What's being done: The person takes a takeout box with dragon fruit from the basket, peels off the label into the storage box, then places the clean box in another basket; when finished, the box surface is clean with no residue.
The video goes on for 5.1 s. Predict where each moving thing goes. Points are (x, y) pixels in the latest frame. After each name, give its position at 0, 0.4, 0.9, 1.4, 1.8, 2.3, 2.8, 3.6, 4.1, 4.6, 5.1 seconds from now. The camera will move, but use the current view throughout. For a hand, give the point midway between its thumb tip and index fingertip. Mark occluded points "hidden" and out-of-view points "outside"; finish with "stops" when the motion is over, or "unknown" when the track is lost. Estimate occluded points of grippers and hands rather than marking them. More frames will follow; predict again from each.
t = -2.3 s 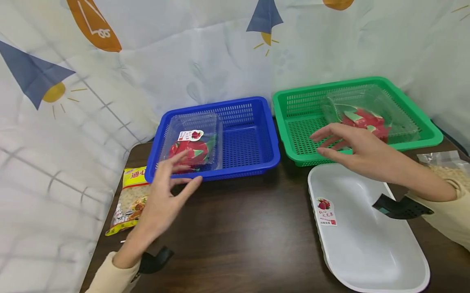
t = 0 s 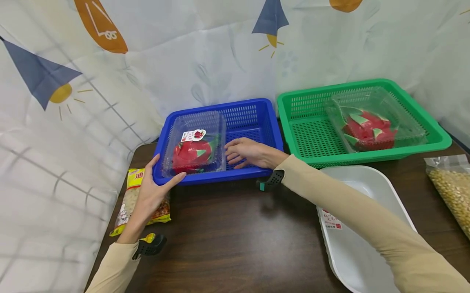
clear plastic box with dragon fruit: (195, 144) (195, 142) (191, 142) (191, 142) (192, 142) (194, 141) (206, 139) (235, 152) (254, 210) (267, 228) (267, 233)
white dragon fruit label sticker: (194, 135) (187, 134) (184, 133) (184, 133) (184, 134) (187, 133) (196, 126) (220, 136) (241, 197) (255, 221) (256, 229)
right hand: (217, 149) (210, 142) (205, 138) (201, 135) (196, 135) (199, 134) (212, 122) (257, 120) (277, 166) (290, 182) (287, 189)

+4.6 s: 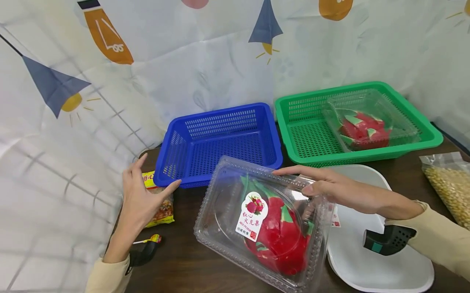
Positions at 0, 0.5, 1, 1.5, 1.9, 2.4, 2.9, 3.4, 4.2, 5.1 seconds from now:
clear plastic box with dragon fruit: (264, 223) (264, 228) (261, 234) (254, 230) (252, 225) (256, 220) (256, 214) (257, 210) stops
white dragon fruit label sticker: (252, 216) (253, 223) (250, 229) (242, 218) (243, 216) (250, 210) (249, 205) (250, 201) stops
left hand: (154, 167) (198, 191) (207, 195) (199, 194) (197, 198) (205, 197) (207, 194) (207, 192) (205, 197) (232, 205)
right hand: (285, 180) (283, 186) (275, 189) (275, 173) (279, 184) (278, 187) (278, 183) (279, 178) (279, 178) (265, 188)

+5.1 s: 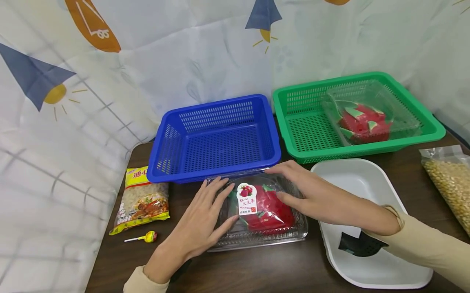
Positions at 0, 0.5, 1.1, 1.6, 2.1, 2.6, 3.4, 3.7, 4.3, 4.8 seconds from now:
white dragon fruit label sticker: (247, 199) (247, 199) (246, 201) (246, 202) (245, 213) (338, 220) (355, 199) stops
right hand: (263, 185) (236, 192) (233, 187) (234, 195) (247, 217) (333, 210) (344, 194) (340, 192) (345, 200) (336, 195)

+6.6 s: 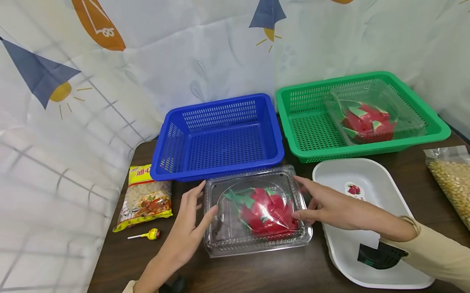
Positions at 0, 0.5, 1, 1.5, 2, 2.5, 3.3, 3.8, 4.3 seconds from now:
clear plastic box with dragon fruit: (256, 210) (256, 210) (260, 219) (264, 205) (269, 194) (287, 227) (300, 225) (324, 202) (355, 116)
left hand: (205, 195) (203, 195) (199, 197) (196, 187) (198, 178) (220, 179) (247, 175) (241, 155) (274, 167)
right hand: (287, 195) (286, 195) (298, 196) (312, 174) (317, 155) (310, 154) (302, 176) (334, 144) (386, 94)

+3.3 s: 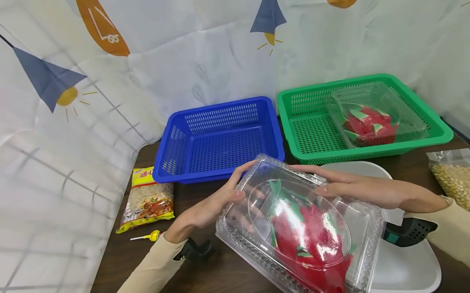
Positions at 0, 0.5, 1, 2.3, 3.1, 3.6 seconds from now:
clear plastic box with dragon fruit: (300, 228) (323, 205) (355, 118) (328, 116) (324, 115) (321, 118)
left hand: (246, 177) (241, 158) (274, 169) (295, 141) stops
right hand: (302, 178) (334, 147) (387, 96) (347, 84) (344, 93) (344, 101)

